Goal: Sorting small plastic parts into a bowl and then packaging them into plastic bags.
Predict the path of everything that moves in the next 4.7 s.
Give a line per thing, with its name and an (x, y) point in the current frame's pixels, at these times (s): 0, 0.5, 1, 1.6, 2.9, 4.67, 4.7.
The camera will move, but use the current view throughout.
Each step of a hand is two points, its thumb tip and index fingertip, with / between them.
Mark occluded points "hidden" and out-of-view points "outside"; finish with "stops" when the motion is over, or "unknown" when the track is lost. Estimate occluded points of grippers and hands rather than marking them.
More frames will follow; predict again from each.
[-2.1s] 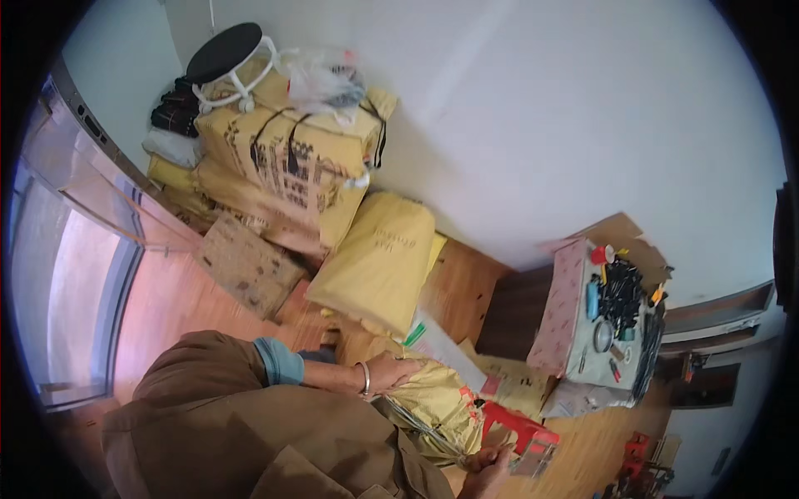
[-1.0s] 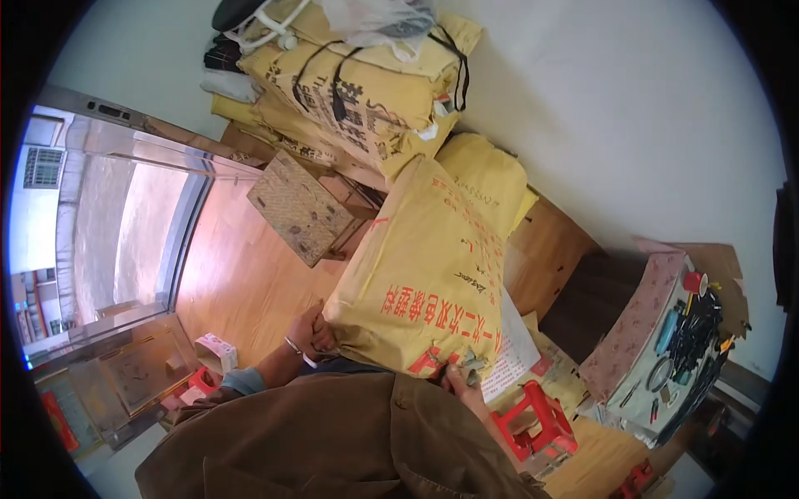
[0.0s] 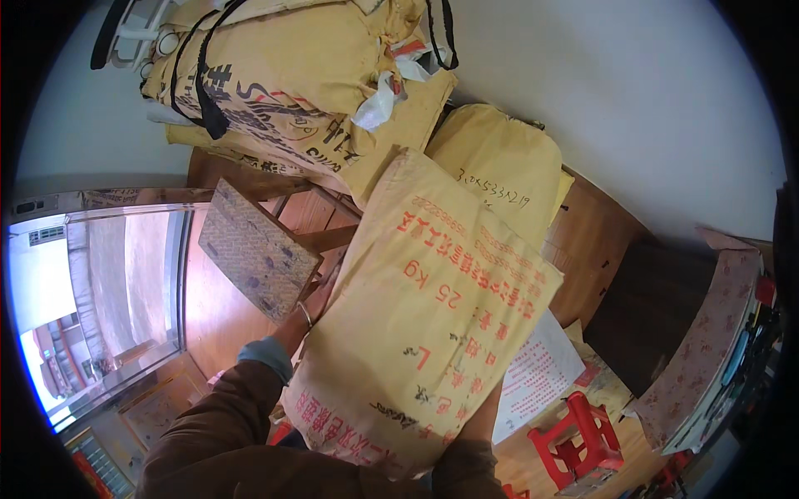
full yellow sack with red print: (418, 312) (499, 234) (478, 200) (481, 202) (476, 225) stops
left hand: (339, 271)/(352, 263) (382, 189)/(392, 199) (477, 195)/(462, 145) (448, 148)/(424, 109) (451, 163)/(445, 132) (326, 405)/(323, 404) (331, 409)/(329, 409)
right hand: (520, 261)/(497, 255) (558, 208)/(534, 203) (531, 244)/(536, 248) (548, 238)/(528, 225) (490, 246)/(520, 238) (363, 488)/(359, 483) (361, 491)/(357, 486)

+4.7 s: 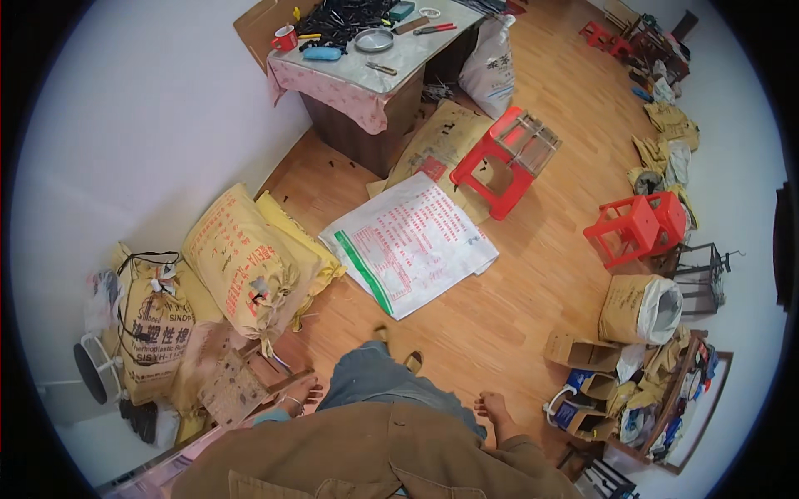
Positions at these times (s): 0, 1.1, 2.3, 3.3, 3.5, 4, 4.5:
empty white sack with green stripe: (409, 245) (409, 245) (412, 312) (391, 306) (388, 275) (408, 173) (479, 290)
left hand: (317, 381)/(321, 384) (496, 315)/(483, 304) (436, 297)/(425, 300) (398, 270)/(384, 270) (391, 238)/(374, 241) (465, 146)/(456, 139) (515, 477)/outside
right hand: (480, 392)/(477, 396) (506, 267)/(505, 266) (448, 244)/(442, 256) (544, 145)/(547, 150) (555, 147)/(557, 150) (398, 150)/(367, 154) (444, 184)/(444, 188)

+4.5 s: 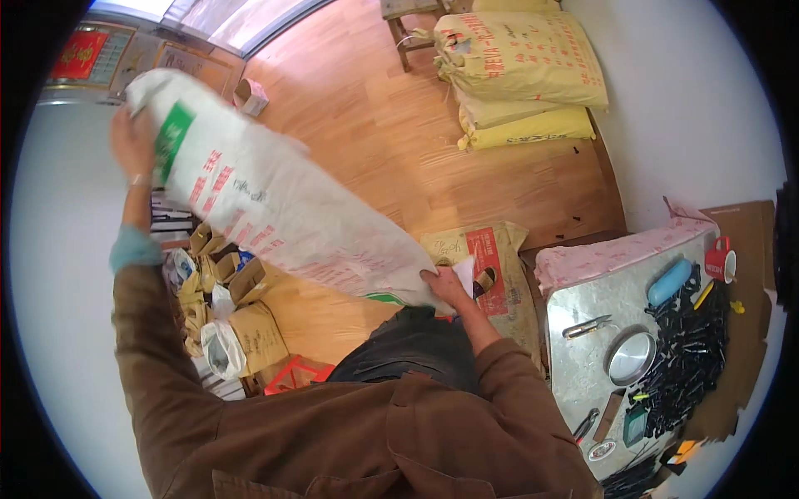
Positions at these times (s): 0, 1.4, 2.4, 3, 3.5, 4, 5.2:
empty white sack with green stripe: (281, 200) (309, 197) (467, 255) (447, 250) (466, 247) stops
red plastic stool with taped seat: (441, 363) (441, 363) hidden (463, 367) (467, 343) (477, 326) hidden
left hand: (144, 113)/(131, 105) (316, 274)/(315, 260) (427, 310)/(427, 308) (423, 305)/(423, 299) (411, 302)/(415, 298) (458, 266)/(460, 262) (540, 447)/(544, 447)
right hand: (419, 276)/(421, 275) (394, 172)/(393, 174) (485, 363)/(483, 363) (435, 379)/(436, 381) (443, 347)/(442, 354) (478, 331)/(480, 329) (654, 384)/(656, 379)

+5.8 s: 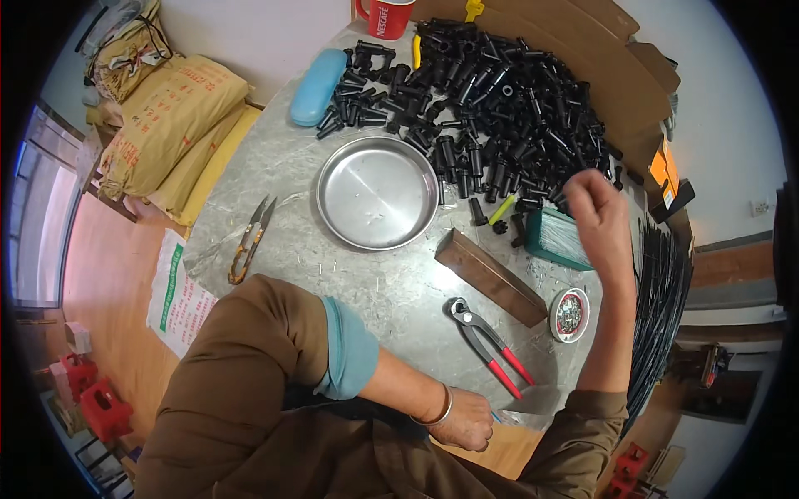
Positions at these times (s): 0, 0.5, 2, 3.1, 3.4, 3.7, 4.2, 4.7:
right hand: (569, 190)/(568, 191) (521, 226)/(528, 222) (550, 197)/(550, 193) (549, 182)/(550, 173) (567, 181)/(564, 172) (575, 186)/(571, 179) (557, 189)/(557, 178) (591, 174)/(589, 168)

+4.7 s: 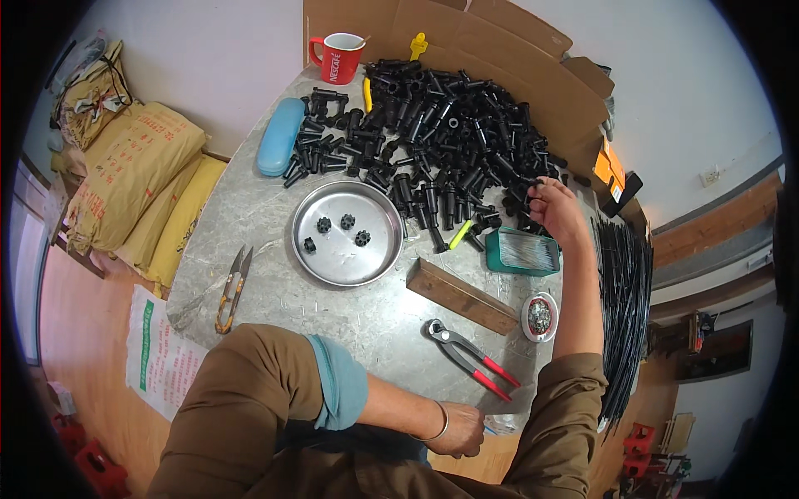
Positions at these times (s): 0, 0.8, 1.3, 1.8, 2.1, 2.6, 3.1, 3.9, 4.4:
small black plastic gear: hidden hidden hidden hidden hidden (350, 223) (313, 226) stops
right hand: (539, 185)/(536, 180) (520, 192)/(520, 189) (505, 190)/(508, 186) (476, 178)/(477, 167) (469, 178)/(472, 166) (384, 218)/(380, 202) (465, 173)/(468, 161) (433, 163)/(430, 152) (380, 214)/(368, 196)

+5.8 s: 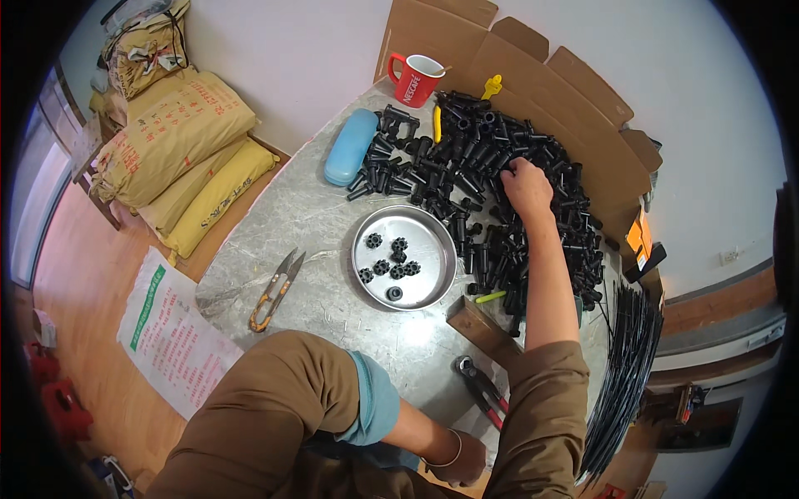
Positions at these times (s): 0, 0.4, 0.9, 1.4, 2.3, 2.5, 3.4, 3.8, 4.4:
right hand: (510, 171)/(515, 171) (500, 177)/(498, 181) (485, 230)/(482, 220) (541, 231)/(525, 231) (434, 254)/(435, 241) (432, 230)/(437, 208) (485, 182)/(483, 174) (458, 192)/(450, 174) (514, 220)/(511, 215)

